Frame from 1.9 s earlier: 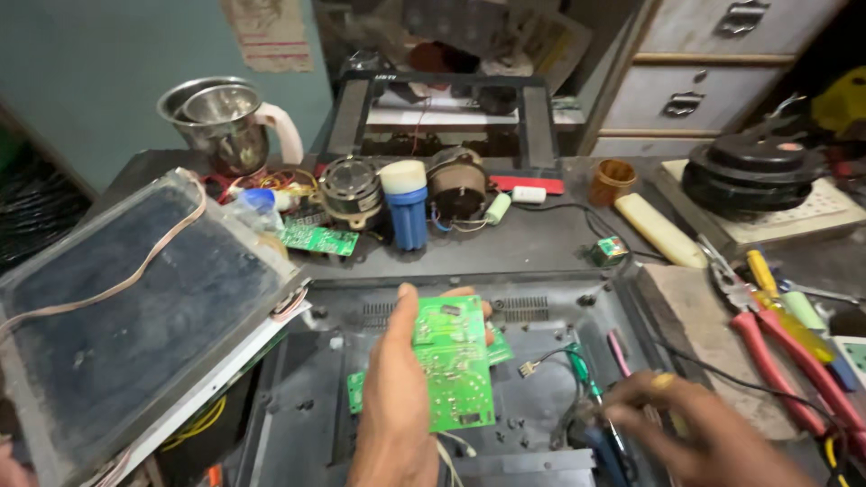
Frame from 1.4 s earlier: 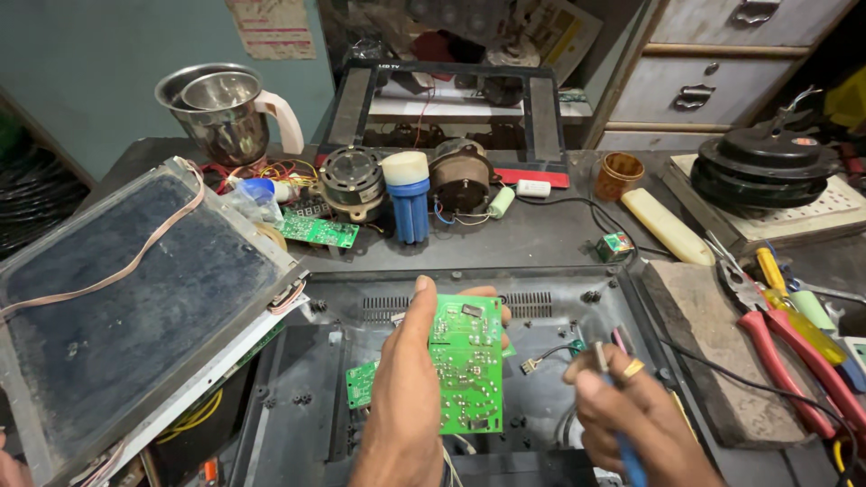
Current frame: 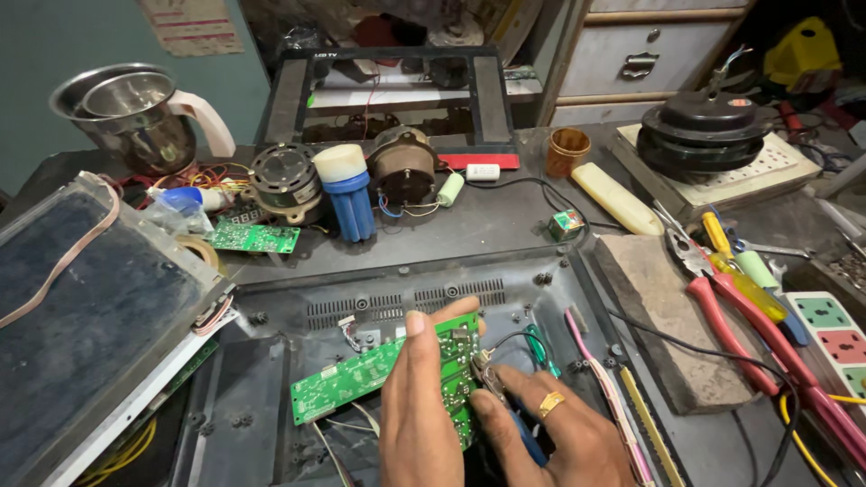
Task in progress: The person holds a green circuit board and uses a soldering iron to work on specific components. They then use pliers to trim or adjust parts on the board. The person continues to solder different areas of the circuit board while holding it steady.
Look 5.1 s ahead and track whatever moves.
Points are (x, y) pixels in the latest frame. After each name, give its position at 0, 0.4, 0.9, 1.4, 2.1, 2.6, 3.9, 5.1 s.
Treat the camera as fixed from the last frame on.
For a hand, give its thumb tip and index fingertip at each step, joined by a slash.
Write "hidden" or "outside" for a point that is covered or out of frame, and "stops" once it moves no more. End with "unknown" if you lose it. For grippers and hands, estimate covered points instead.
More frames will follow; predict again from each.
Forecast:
green rectangular circuit board: (455, 379) (457, 381) (482, 361) (478, 374) (467, 384) (476, 385) (464, 386) (437, 391)
left hand: (406, 321)/(468, 308) (405, 329)/(469, 313) (457, 349)/(483, 319) (457, 349)/(479, 321) (424, 338)/(476, 317) (437, 346)/(483, 327) (413, 328)/(475, 308) (382, 310)/(461, 305)
right hand: (482, 402)/(502, 363) (480, 403)/(496, 365) (485, 402)/(501, 375) (489, 401)/(505, 369) (483, 406)/(495, 353) (491, 406)/(501, 373) (491, 405)/(505, 359) (487, 419)/(487, 362)

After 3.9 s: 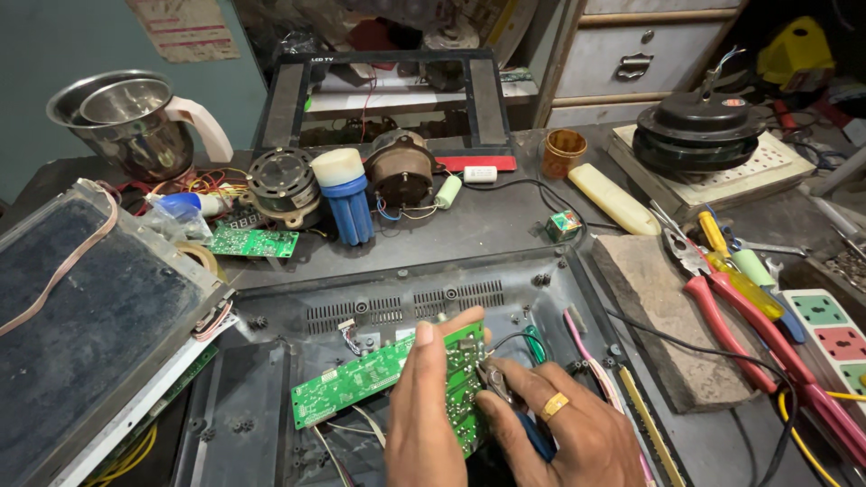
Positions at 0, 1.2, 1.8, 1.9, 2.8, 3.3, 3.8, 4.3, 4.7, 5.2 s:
green rectangular circuit board: (463, 388) (435, 394) (456, 390) (444, 396) (469, 367) (438, 389) (442, 392) (441, 392) (436, 387) (445, 392)
blue-handled wire cutters: (520, 413) (519, 417) (517, 432) (508, 425) (510, 449) (522, 423) (523, 422) (523, 419) (524, 422) (526, 426)
left hand: (411, 331)/(473, 311) (380, 314)/(458, 307) (401, 337)/(458, 319) (399, 329)/(465, 327) (444, 346)/(472, 316) (376, 313)/(452, 302) (382, 314)/(457, 302) (386, 321)/(461, 307) (371, 313)/(444, 301) (384, 316)/(459, 303)
right hand: (489, 407)/(503, 361) (486, 421)/(485, 364) (486, 414)/(494, 390) (482, 420)/(488, 390) (503, 396)/(477, 412) (489, 409)/(490, 365) (488, 410)/(493, 364) (490, 410)/(493, 384) (533, 356)/(515, 359) (488, 410)/(497, 375)

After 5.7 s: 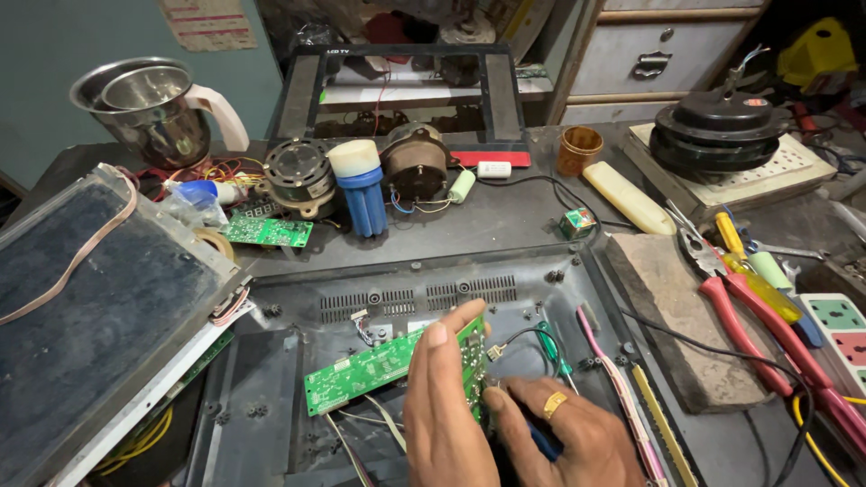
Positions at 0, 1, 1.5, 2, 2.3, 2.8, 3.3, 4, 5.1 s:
green rectangular circuit board: (472, 379) (462, 381) (461, 382) (448, 377) (458, 384) (470, 382) (477, 387) (446, 378) (431, 379)
blue-handled wire cutters: (529, 425) (536, 416) (530, 415) (541, 414) (541, 418) (538, 416) (556, 391) (561, 388) (518, 413)
pink and white toothbrush: (617, 381) (617, 381) (617, 381) (617, 381) (617, 381) (617, 381) (617, 381) (617, 381) (607, 348)
left hand: (428, 337)/(475, 311) (404, 316)/(468, 300) (404, 314)/(468, 300) (385, 314)/(453, 292) (401, 315)/(468, 296) (416, 321)/(476, 303) (409, 315)/(481, 301) (377, 320)/(449, 295) (368, 306)/(445, 295)
right hand: (498, 401)/(502, 383) (501, 396)/(512, 382) (500, 404)/(503, 388) (515, 399)/(522, 373) (505, 399)/(515, 368) (503, 399)/(509, 381) (513, 378)/(515, 383) (526, 371)/(537, 352) (614, 377)/(621, 332)

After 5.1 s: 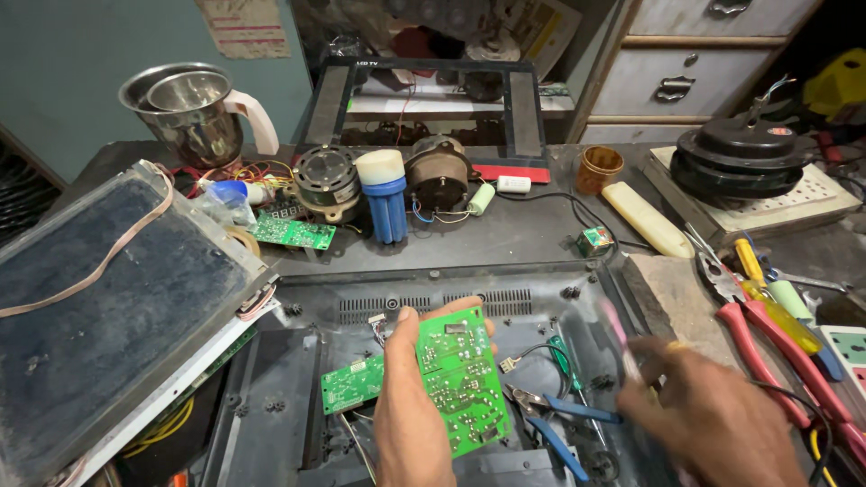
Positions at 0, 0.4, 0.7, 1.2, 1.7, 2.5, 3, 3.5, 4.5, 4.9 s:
green rectangular circuit board: (457, 383) (455, 386) (454, 386) (463, 395) (461, 409) (461, 400) (469, 404) (470, 397) (448, 392) (455, 394)
pink and white toothbrush: (631, 365) (565, 371) (535, 386) (541, 384) (546, 439) (595, 329) (559, 399) (595, 345) (615, 360) (613, 366)
left hand: (401, 308)/(474, 302) (397, 311)/(467, 305) (399, 313)/(468, 310) (416, 321)/(483, 328) (420, 323)/(486, 336) (421, 324)/(490, 338) (426, 324)/(497, 326) (427, 316)/(496, 323) (396, 316)/(468, 315) (404, 317)/(476, 317)
right hand: (634, 396)/(642, 351) (580, 384)/(566, 352) (552, 394)/(537, 352) (544, 412)/(535, 390) (554, 432)/(539, 416) (600, 358)/(583, 347) (566, 410)/(555, 404) (592, 364)/(584, 351) (584, 383)/(601, 371) (532, 429)/(546, 390)

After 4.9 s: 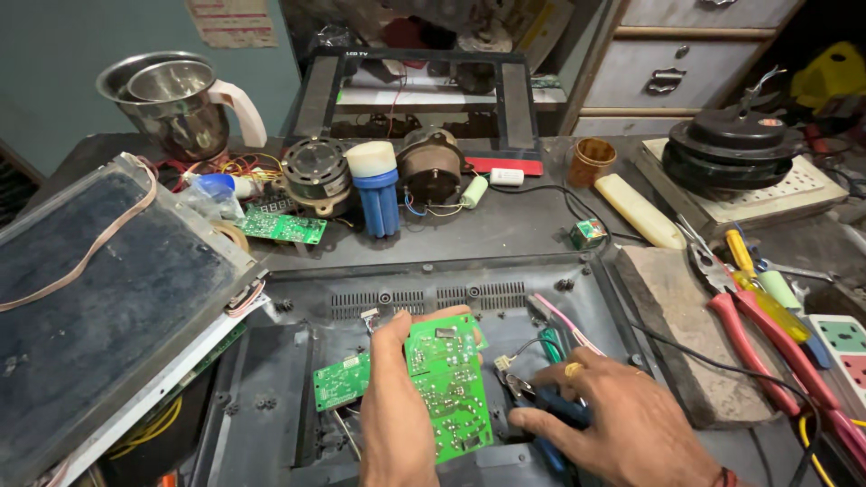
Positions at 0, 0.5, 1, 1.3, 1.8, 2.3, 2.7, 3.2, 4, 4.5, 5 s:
green rectangular circuit board: (445, 387) (443, 387) (445, 386) (454, 393) (464, 395) (481, 386) (477, 393) (480, 396) (488, 399) (504, 384) (514, 367)
blue-handled wire cutters: (544, 403) (557, 396) (553, 413) (551, 410) (542, 412) (536, 418) (540, 424) (538, 428) (548, 428) (547, 441) (565, 453)
left hand: (393, 310)/(465, 310) (389, 310)/(462, 310) (393, 312)/(464, 314) (408, 322)/(477, 319) (423, 330)/(478, 328) (447, 343)/(488, 330) (434, 329)/(486, 322) (438, 333)/(489, 320) (477, 353)/(494, 330) (505, 385)/(491, 348) (516, 378)/(511, 337)
right hand: (523, 421)/(536, 382) (547, 417)/(546, 374) (524, 416)/(526, 374) (517, 415)/(521, 363) (508, 416)/(514, 364) (506, 408)/(517, 376) (506, 408)/(515, 381) (506, 414)/(522, 390) (508, 412)/(525, 394) (520, 413)/(522, 408) (512, 428)/(515, 415)

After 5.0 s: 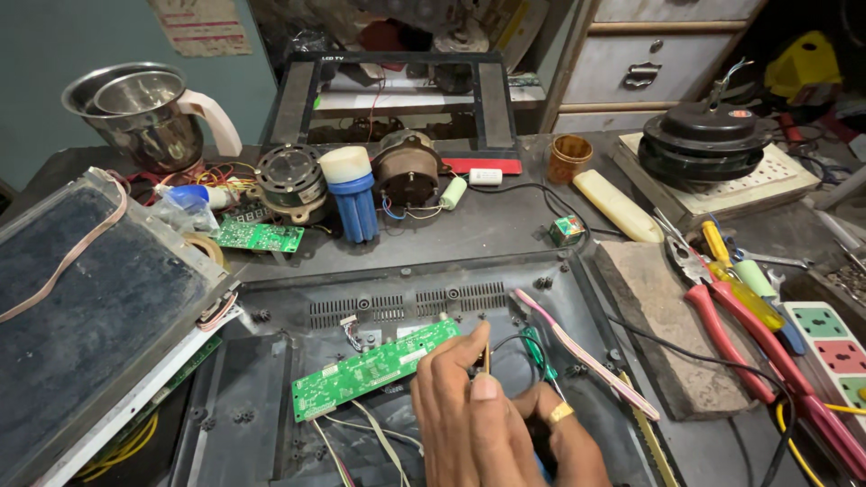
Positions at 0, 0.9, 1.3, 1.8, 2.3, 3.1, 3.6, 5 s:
green rectangular circuit board: (487, 368) (488, 357) (458, 398) (453, 402) (460, 407) stops
blue-handled wire cutters: (539, 453) (522, 430) (514, 418) (530, 422) (521, 427) (549, 428) (526, 425) (513, 434)
left hand: (489, 379)/(484, 338) (487, 380)/(492, 376) (423, 349)/(470, 334) (407, 347)/(462, 319) (412, 339)/(471, 327) (414, 340)/(472, 325) (408, 339)/(470, 321) (421, 356)/(471, 331)
right hand: (495, 428)/(498, 415) (509, 404)/(502, 424) (487, 409)/(502, 393) (499, 401)/(513, 379) (488, 409)/(503, 391) (510, 392)/(515, 385) (489, 405)/(501, 380) (485, 416)/(504, 400)

